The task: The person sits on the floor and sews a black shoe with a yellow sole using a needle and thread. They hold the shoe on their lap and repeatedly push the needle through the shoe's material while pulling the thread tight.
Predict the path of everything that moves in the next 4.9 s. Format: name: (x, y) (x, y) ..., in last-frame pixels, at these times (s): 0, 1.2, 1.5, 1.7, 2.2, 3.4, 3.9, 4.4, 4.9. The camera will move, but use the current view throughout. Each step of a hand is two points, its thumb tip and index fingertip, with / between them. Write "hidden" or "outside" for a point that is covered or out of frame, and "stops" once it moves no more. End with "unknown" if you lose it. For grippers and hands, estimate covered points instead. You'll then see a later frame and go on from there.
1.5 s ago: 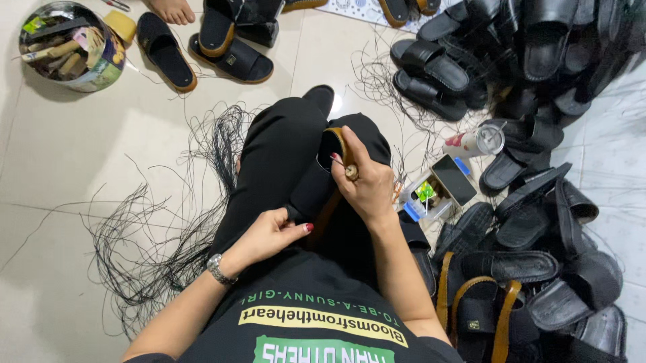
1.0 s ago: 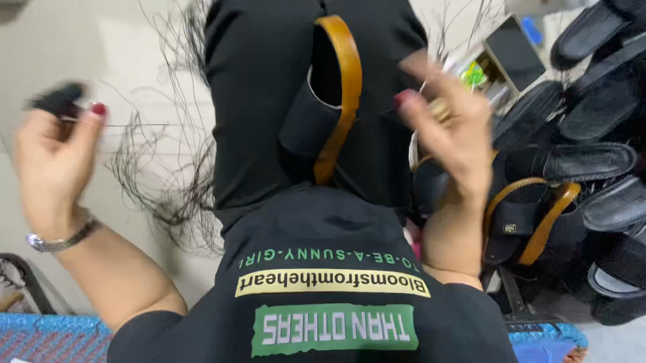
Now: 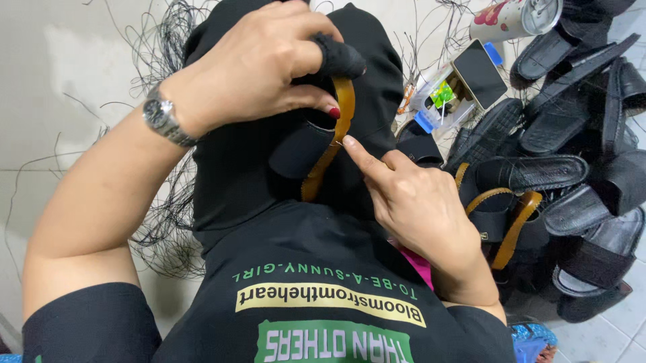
black sandal with yellow sole: (318, 133) (335, 89) (331, 71) (331, 71) (332, 122) (322, 123) stops
wooden-handled sewing awl: (363, 155) (354, 172) (348, 175) (346, 173) (350, 177) (404, 171) (387, 172) (384, 161) (382, 167)
black sewing thread: hidden hidden (316, 120) (320, 128) (327, 144) (361, 144) (353, 143) (345, 143) (286, 99)
left hand: (337, 109)/(326, 67) (339, 135)/(297, 95) (292, 146)/(261, 141) (307, 120)/(295, 140) (324, 167)/(285, 142) (260, 94)/(258, 82) (278, 126)/(273, 105) (314, 81)/(332, 99) (183, 5)/outside
right hand: (370, 178)/(347, 139) (345, 178)/(351, 158) (344, 184)/(349, 163) (338, 179)/(345, 163) (348, 187)/(353, 160) (410, 138)/(415, 139) (366, 150)/(373, 128) (348, 147)/(352, 154) (370, 170)/(353, 143)

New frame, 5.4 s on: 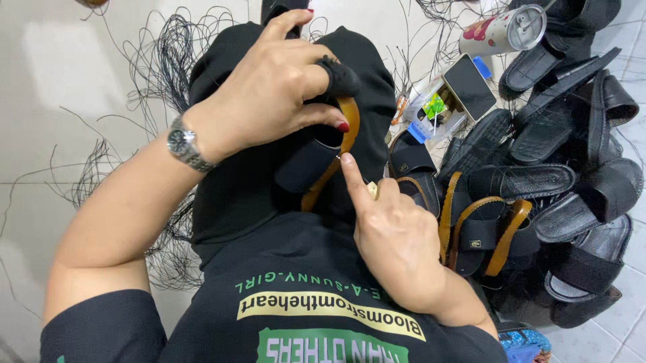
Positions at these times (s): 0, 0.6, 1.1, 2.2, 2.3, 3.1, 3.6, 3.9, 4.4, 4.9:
wooden-handled sewing awl: (369, 189) (336, 176) (331, 178) (416, 190) (577, 201) (362, 183) (374, 175) (375, 178) (368, 175) (351, 169)
black sewing thread: hidden hidden (310, 144) (358, 161) (367, 161) (328, 160) (277, 123) hidden hidden hidden
left hand: (348, 125)/(318, 95) (305, 128)/(269, 69) (291, 145)/(277, 144) (237, 98)/(231, 85) (117, 33)/(68, 26) (301, 95)/(318, 106) (188, 33)/(129, 7) (325, 133)/(306, 93) (341, 131)/(294, 88) (332, 134)/(296, 97)
right hand: (369, 204)/(346, 157) (328, 178)/(347, 152) (326, 182)/(336, 163) (421, 162)/(420, 156) (558, 172)/(550, 174) (334, 164)/(335, 176) (367, 176)/(346, 155) (372, 185)/(347, 155) (362, 183)/(350, 151) (338, 172)/(351, 151)

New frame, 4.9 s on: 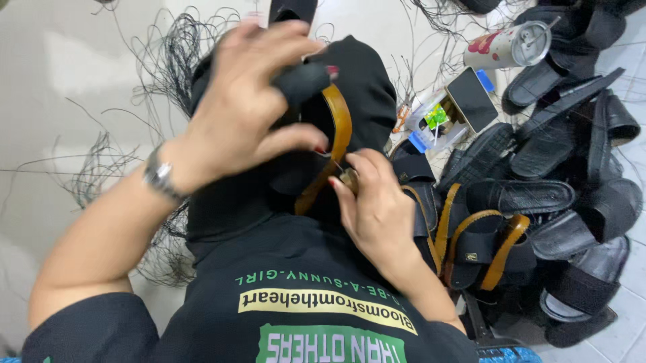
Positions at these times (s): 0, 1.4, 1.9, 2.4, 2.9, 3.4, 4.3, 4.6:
wooden-handled sewing awl: (348, 177) (383, 205) (383, 203) (628, 217) (376, 184) (355, 179) (352, 177) (339, 176)
black sewing thread: hidden (340, 179) (321, 157) (354, 163) (331, 163) (256, 114) hidden hidden
left hand: (330, 143)/(296, 105) (307, 155)/(299, 110) (297, 153)/(304, 128) (48, 38)/(28, 67) (300, 173)/(316, 192) (209, 62)/(162, 89) (345, 128)/(302, 95) (332, 128)/(332, 82)
right hand: (336, 180)/(349, 160) (352, 193)/(352, 185) (385, 199)/(371, 179) (610, 194)/(616, 219) (344, 167)/(348, 178) (366, 191)/(355, 165) (349, 193)/(361, 173) (329, 179)/(372, 135)

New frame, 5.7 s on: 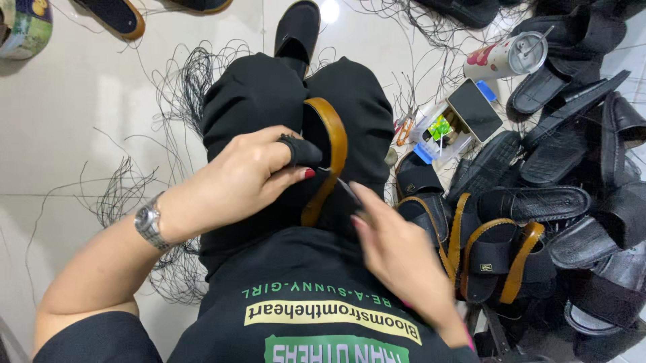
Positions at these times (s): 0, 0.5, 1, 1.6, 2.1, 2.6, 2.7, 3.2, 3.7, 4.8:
black sandal with yellow sole: (321, 163) (321, 163) (321, 163) (321, 163) (321, 163) (312, 165) (313, 165) (312, 162) (301, 161) (301, 161)
wooden-handled sewing awl: (353, 197) (360, 196) (519, 203) (361, 200) (359, 186) (378, 188) (380, 192) (352, 174) (354, 183) (381, 219)
black sewing thread: (328, 170) (240, 113) (363, 171) (325, 186) hidden hidden hidden hidden hidden (346, 194)
left hand: (307, 172)/(296, 172) (289, 161)/(300, 142) (145, 53)/(100, 87) (281, 199)/(263, 207) (264, 115)/(250, 143) (323, 151)/(303, 121) (340, 150)/(329, 113) (349, 145)/(305, 108) (272, 139)/(249, 149) (288, 153)/(303, 136)
right hand: (358, 221)/(360, 184) (349, 185)/(348, 186) (508, 181)/(502, 182) (334, 188)/(336, 191) (359, 196)/(350, 167) (374, 200)/(347, 168) (379, 210)/(350, 167) (364, 195)/(344, 166) (353, 189)/(361, 182) (376, 233)/(373, 223)

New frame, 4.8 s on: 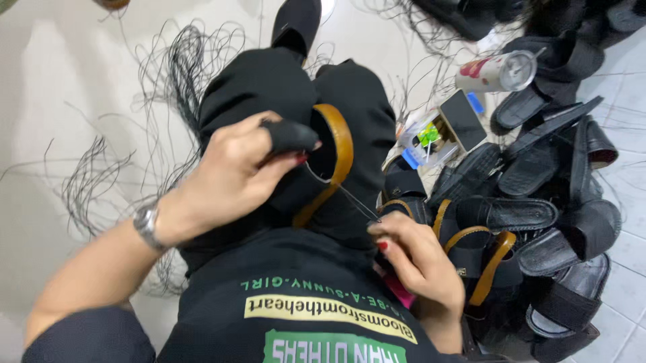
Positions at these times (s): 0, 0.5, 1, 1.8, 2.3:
black sandal with yellow sole: (321, 169) (321, 169) (321, 169) (321, 169) (321, 206)
wooden-handled sewing awl: (384, 226) (418, 229) (400, 209) (376, 183) (359, 195)
black sewing thread: (353, 200) (331, 178) (334, 177) (337, 174) hidden
left hand: (299, 153)/(316, 138) (307, 175)/(315, 153) unknown
right hand: (378, 240)/(375, 229) (400, 227)/(383, 224) unknown

